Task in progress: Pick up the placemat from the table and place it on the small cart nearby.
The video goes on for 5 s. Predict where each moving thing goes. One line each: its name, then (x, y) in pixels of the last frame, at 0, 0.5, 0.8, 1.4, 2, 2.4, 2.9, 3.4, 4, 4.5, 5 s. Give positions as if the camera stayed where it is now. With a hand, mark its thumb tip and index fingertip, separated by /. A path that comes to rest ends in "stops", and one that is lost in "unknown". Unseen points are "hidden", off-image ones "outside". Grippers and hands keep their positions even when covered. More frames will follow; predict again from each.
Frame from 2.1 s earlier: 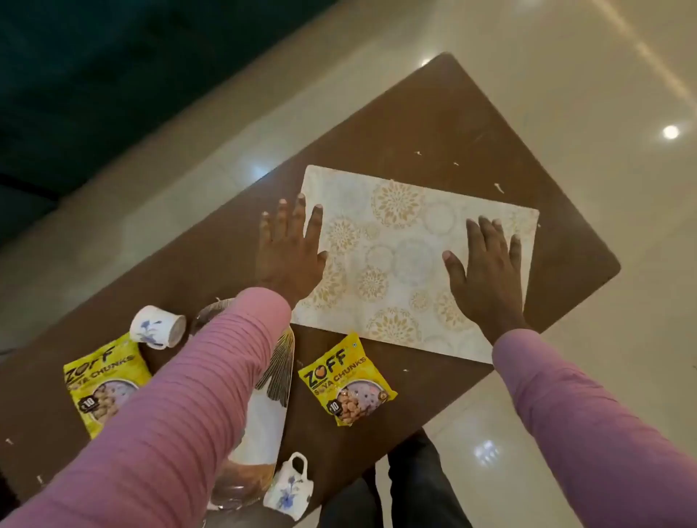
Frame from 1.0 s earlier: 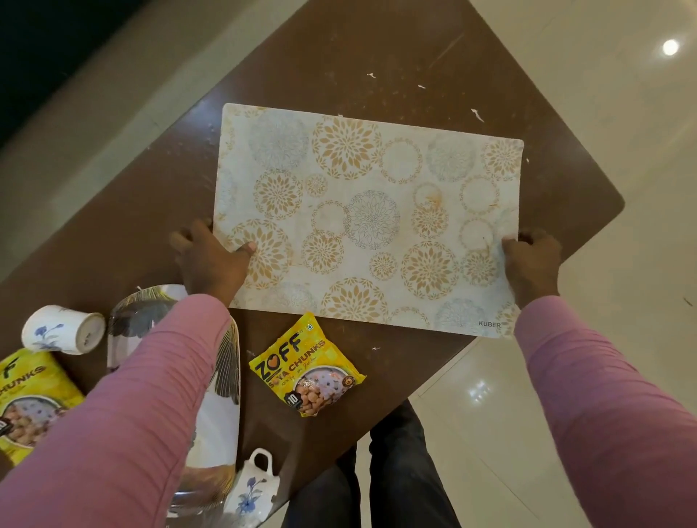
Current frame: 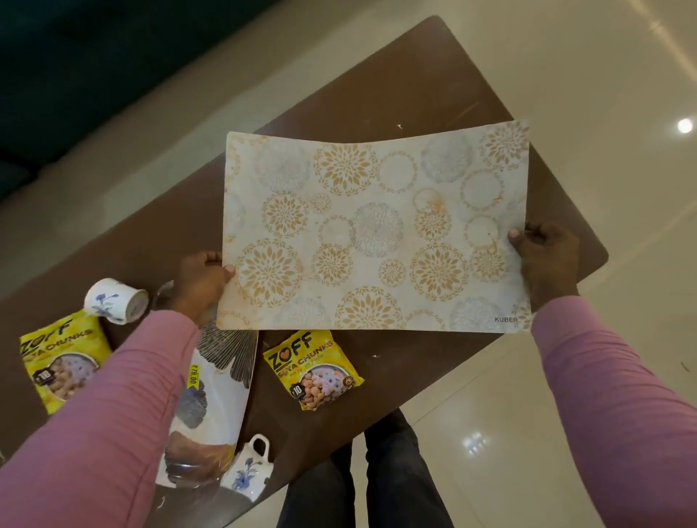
white floral placemat: (376, 232) (337, 247) (285, 312) outside outside outside outside outside outside outside outside
left hand: (231, 268)/(231, 259) (151, 354)/(155, 333) (74, 449)/(68, 446) outside outside outside outside outside outside outside outside
right hand: (512, 228)/(513, 226) (536, 189)/(540, 190) (509, 218)/(521, 210) (378, 484)/(380, 465) outside outside outside outside outside outside outside

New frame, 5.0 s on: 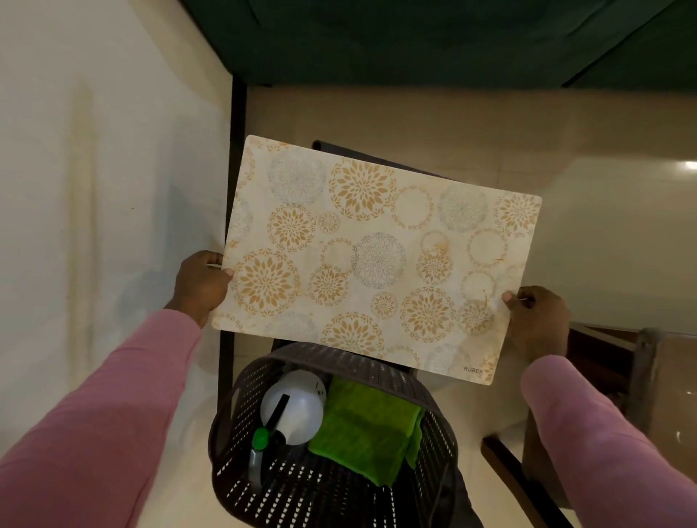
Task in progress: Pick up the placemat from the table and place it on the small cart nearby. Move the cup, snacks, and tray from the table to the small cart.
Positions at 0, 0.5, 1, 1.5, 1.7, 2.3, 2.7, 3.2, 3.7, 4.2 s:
left hand: (227, 270)/(227, 262) (252, 260)/(228, 227) (302, 410)/(272, 337) outside outside outside outside outside outside outside
right hand: (508, 293)/(513, 295) (495, 297)/(525, 288) (463, 427)/(520, 354) outside outside outside unknown

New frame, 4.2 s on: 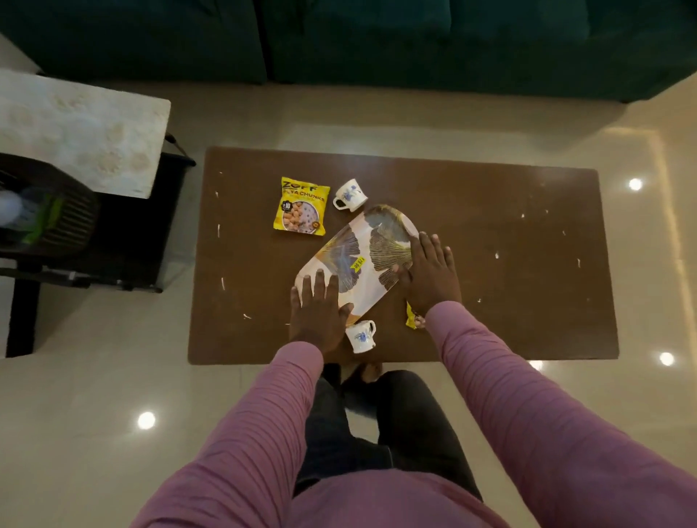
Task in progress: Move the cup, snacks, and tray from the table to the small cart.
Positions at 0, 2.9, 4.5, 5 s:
leaf-patterned serving tray: (357, 262) (357, 262) (384, 252) (384, 254)
white cup with blue flowers: (351, 196) (365, 195) (387, 227) (387, 227)
white cup with blue flowers: (362, 336) (387, 296) (385, 275) (385, 275)
yellow soya chunks packet: (414, 317) (414, 317) (414, 317) (430, 309)
left hand: (349, 300)/(332, 271) (398, 306)/(379, 282) (325, 251)/(318, 240) unknown
right hand: (400, 263)/(416, 233) (362, 208)/(368, 188) (448, 280)/(451, 282) (431, 301)/(439, 300)

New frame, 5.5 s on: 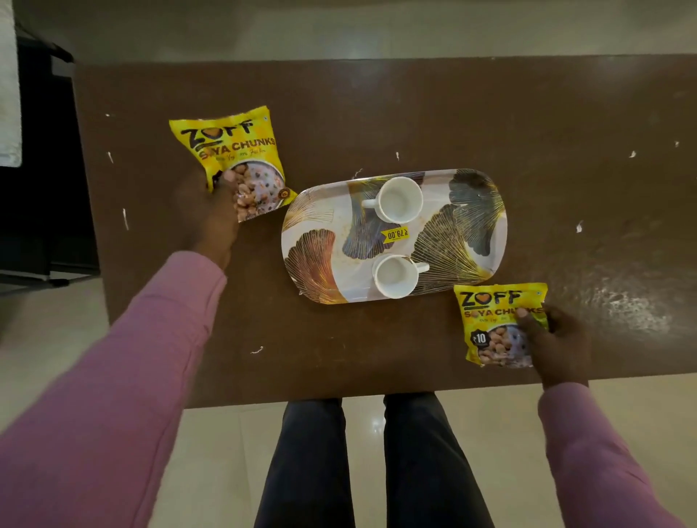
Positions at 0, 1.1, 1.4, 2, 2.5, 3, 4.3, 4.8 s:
leaf-patterned serving tray: (394, 235) (394, 235) (394, 234) (382, 261) (356, 333) (263, 465) outside outside
white cup with blue flowers: (399, 200) (399, 200) (397, 199) (387, 224) (362, 293) (231, 444) outside outside
white cup with blue flowers: (396, 277) (396, 277) (397, 275) (380, 305) (340, 403) outside outside outside
yellow soya chunks packet: (234, 163) (332, 246) (329, 247) (311, 270) (236, 354) (85, 524) outside outside
yellow soya chunks packet: (501, 324) (456, 232) (457, 234) (451, 269) (461, 393) outside outside outside
left hand: (224, 167)/(221, 163) (320, 253)/(299, 238) (298, 255)/(292, 248) (264, 285)/(261, 269) (156, 365)/(174, 348) outside outside outside
right hand: (518, 311)/(517, 306) (487, 210)/(495, 205) (493, 217)/(504, 215) (503, 267)/(497, 257) (536, 375)/(532, 355) (497, 513)/(499, 477) outside outside

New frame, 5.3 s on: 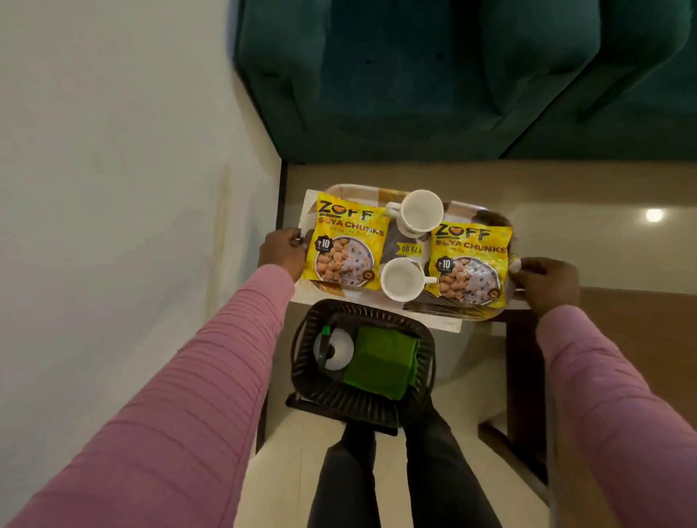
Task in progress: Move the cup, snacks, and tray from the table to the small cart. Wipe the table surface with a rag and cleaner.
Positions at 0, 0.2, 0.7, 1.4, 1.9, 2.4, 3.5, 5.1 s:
leaf-patterned serving tray: (408, 251) (396, 243) (379, 272) (380, 275) (388, 267) stops
white cup with blue flowers: (420, 212) (404, 211) (383, 245) (385, 250) stops
white cup with blue flowers: (403, 280) (389, 266) (370, 292) stops
yellow soya chunks packet: (347, 243) (347, 233) (335, 260) (337, 265) stops
yellow soya chunks packet: (469, 265) (446, 251) (418, 278) stops
white spray bottle with green nozzle: (333, 348) (333, 348) (333, 348) (333, 348) (333, 348) (337, 350) (387, 393) (637, 438)
green cleaning cloth: (382, 363) (382, 363) (382, 363) (382, 363) (382, 363) (378, 371) (468, 352) outside
left hand: (307, 239)/(311, 245) (312, 236)/(314, 234) (306, 269)/(308, 267) (300, 262)/(300, 252) (305, 344)/(311, 324) (344, 366)/(332, 326) (402, 386)/(395, 358) (657, 400)/(659, 399)
right hand: (512, 270)/(511, 264) (480, 254)/(478, 250) (447, 282)/(445, 279) (447, 286)/(454, 280) (365, 333)/(360, 324) (369, 345)/(370, 326) (487, 342)/(477, 326) outside

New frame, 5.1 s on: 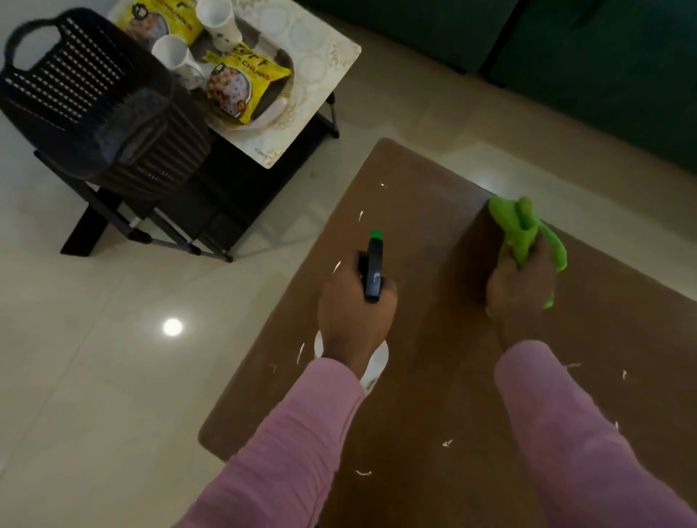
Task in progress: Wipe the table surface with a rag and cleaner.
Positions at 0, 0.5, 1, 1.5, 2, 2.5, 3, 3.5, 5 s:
white spray bottle with green nozzle: (357, 332) (363, 348) (359, 416) (329, 466) (329, 519) (339, 495) (334, 519) outside outside
green cleaning cloth: (527, 237) (499, 204) (405, 206) (387, 228) (371, 259) (380, 243) (369, 256) (336, 291) (347, 347)
left hand: (385, 273)/(385, 270) (381, 271)/(376, 284) (362, 343)/(364, 353) (310, 388)/(312, 397) (299, 445)/(302, 461) (308, 432)/(310, 454) (293, 452)/(298, 464) (281, 503)/(286, 512) outside
right hand: (516, 244)/(533, 226) (471, 176)/(476, 174) (379, 246)/(365, 208) (357, 272)/(346, 236) (346, 307)/(333, 270) (347, 281)/(345, 242) (323, 294)/(328, 254) (298, 340)/(294, 298) (327, 406)/(305, 371)

